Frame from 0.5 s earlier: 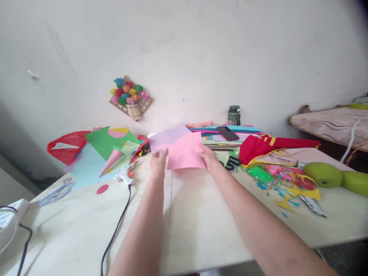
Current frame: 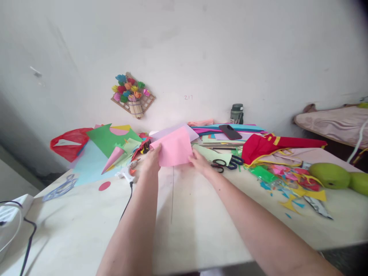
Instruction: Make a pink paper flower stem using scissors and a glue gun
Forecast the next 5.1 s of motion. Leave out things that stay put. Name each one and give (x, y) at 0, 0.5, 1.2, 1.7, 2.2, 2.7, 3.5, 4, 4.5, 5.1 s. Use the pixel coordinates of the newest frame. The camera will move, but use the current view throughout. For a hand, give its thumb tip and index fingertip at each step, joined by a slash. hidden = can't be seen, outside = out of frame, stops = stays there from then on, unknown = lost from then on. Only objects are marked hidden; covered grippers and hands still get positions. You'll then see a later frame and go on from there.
pink paper sheet: (174, 148) (177, 157) (179, 153) (181, 155) (170, 153) (170, 153) (165, 147) (165, 147) (165, 148) (165, 151)
small black-handled scissors: (216, 165) (216, 165) (216, 165) (216, 165) (216, 165) (211, 163) (182, 159) (180, 165) (183, 164) (184, 164)
light green paper strip: (214, 155) (214, 155) (214, 155) (214, 155) (206, 152) (210, 154) stops
right hand: (187, 157)/(188, 149) (192, 153)/(191, 154) (193, 149)/(193, 149) (194, 143)/(196, 142) (209, 154)/(209, 152) (214, 165)/(212, 161) (186, 157)/(188, 162) (182, 160)/(185, 165) (181, 160)/(184, 163) (180, 163)/(184, 163)

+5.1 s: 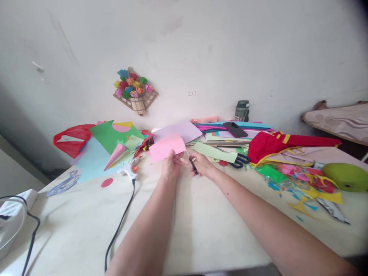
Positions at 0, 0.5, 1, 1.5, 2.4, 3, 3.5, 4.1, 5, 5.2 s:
pink paper sheet: (168, 148) (169, 146) (169, 146) (169, 147) (169, 145) (171, 147) (171, 147) (171, 147) (175, 149) (175, 151)
small black-handled scissors: (191, 162) (191, 161) (192, 162) (192, 162) (192, 162) (193, 159) (194, 159) (194, 158) (208, 155) (208, 156)
left hand: (173, 150)/(173, 147) (174, 149)/(175, 146) (174, 150)/(174, 146) (174, 150)/(175, 147) (174, 150)/(174, 147) (177, 151)/(178, 150) (178, 151)/(177, 150) (178, 151)/(180, 150) (157, 151)/(160, 149) (162, 151)/(164, 149)
right hand: (183, 161)/(188, 161) (183, 160)/(187, 161) (183, 160)/(187, 162) (183, 160)/(187, 163) (182, 161)/(186, 162) (185, 157)/(194, 147) (185, 157)/(192, 148) (185, 156)/(191, 148) (201, 161)/(199, 146) (202, 162)/(199, 148)

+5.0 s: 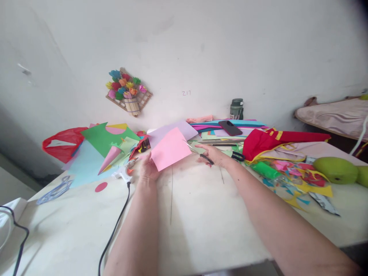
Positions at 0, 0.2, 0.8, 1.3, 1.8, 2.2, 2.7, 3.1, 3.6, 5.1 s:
left hand: (152, 152)/(155, 150) (157, 153)/(159, 150) (158, 153)/(157, 149) (161, 152)/(160, 149) (161, 152)/(160, 149) (161, 153)/(160, 148) (161, 153)/(159, 149) (161, 152)/(159, 148) (161, 152)/(160, 148) (163, 153)/(162, 148)

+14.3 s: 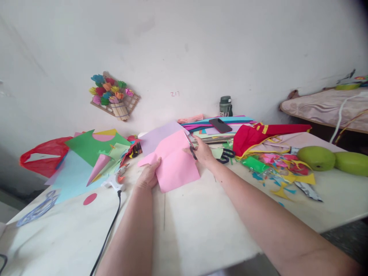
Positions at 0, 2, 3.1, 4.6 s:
pink paper sheet: (174, 161) (167, 154) (161, 151) (162, 151)
left hand: (162, 159)/(163, 155) (154, 156)/(152, 151) (153, 154)/(151, 151) (159, 155)/(155, 150)

